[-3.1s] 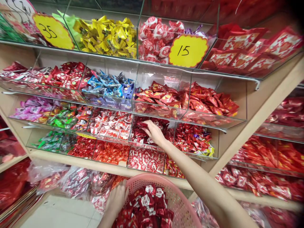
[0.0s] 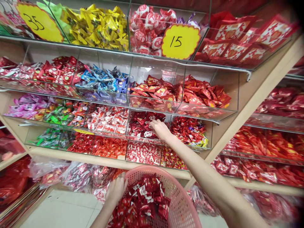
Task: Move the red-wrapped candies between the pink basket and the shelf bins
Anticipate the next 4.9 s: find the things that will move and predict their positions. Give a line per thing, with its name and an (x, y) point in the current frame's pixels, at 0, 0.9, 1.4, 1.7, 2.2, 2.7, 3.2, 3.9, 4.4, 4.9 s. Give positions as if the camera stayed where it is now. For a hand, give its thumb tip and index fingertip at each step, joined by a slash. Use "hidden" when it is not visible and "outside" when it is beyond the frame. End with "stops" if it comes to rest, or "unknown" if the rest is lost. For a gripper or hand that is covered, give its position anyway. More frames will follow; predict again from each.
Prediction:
pink plastic basket: (152, 201) (152, 191) (150, 189) (150, 189) (148, 193) (149, 205) (147, 204) (149, 205) (149, 203) (152, 196)
dark red wrapped candy: hidden hidden hidden hidden (148, 135) (154, 167) hidden hidden hidden hidden
right hand: (153, 128)/(149, 126) (149, 128)/(145, 121) (138, 119)/(139, 116) (139, 119)/(140, 117) (138, 135)/(140, 135) (150, 169)/(149, 172) unknown

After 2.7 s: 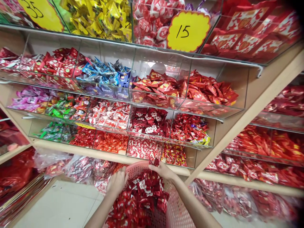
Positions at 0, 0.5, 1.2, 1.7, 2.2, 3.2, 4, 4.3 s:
pink plastic basket: (148, 198) (146, 198) (149, 198) (148, 196) (151, 190) (150, 190) (148, 187) (147, 188)

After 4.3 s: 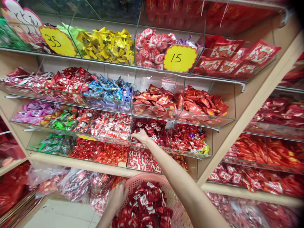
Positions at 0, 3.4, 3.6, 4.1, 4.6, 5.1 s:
pink plastic basket: (150, 205) (152, 223) (153, 222) (153, 217) (154, 208) (153, 205)
small bunch of dark red candies: hidden hidden hidden hidden (168, 204) (156, 138)

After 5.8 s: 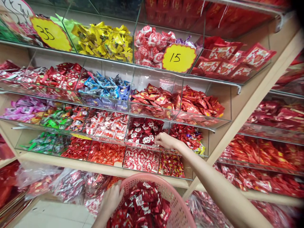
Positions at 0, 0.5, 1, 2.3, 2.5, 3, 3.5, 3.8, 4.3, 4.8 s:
right hand: (157, 143)/(158, 147) (149, 133)/(149, 133) (138, 140)/(147, 138) (142, 139)/(147, 133) (142, 139)/(148, 130) (144, 135)/(145, 132) (144, 139)/(147, 140) (143, 141)/(147, 142) stops

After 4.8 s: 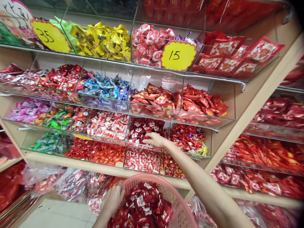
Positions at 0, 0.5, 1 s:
right hand: (143, 141)/(147, 141) (141, 141)/(146, 141) (142, 133)/(144, 135)

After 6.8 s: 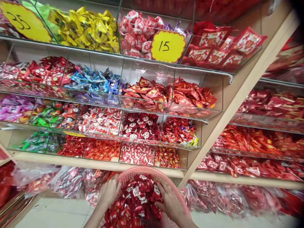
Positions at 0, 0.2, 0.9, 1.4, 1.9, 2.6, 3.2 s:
pink plastic basket: (144, 201) (144, 199) (145, 191) (145, 183) (146, 183) (145, 185) (145, 186)
right hand: (159, 204)/(158, 184) (157, 198)/(158, 181) (142, 124)/(142, 116) (136, 113)/(141, 111) (134, 120)/(141, 118) (135, 133)/(139, 122) (136, 124)/(140, 124)

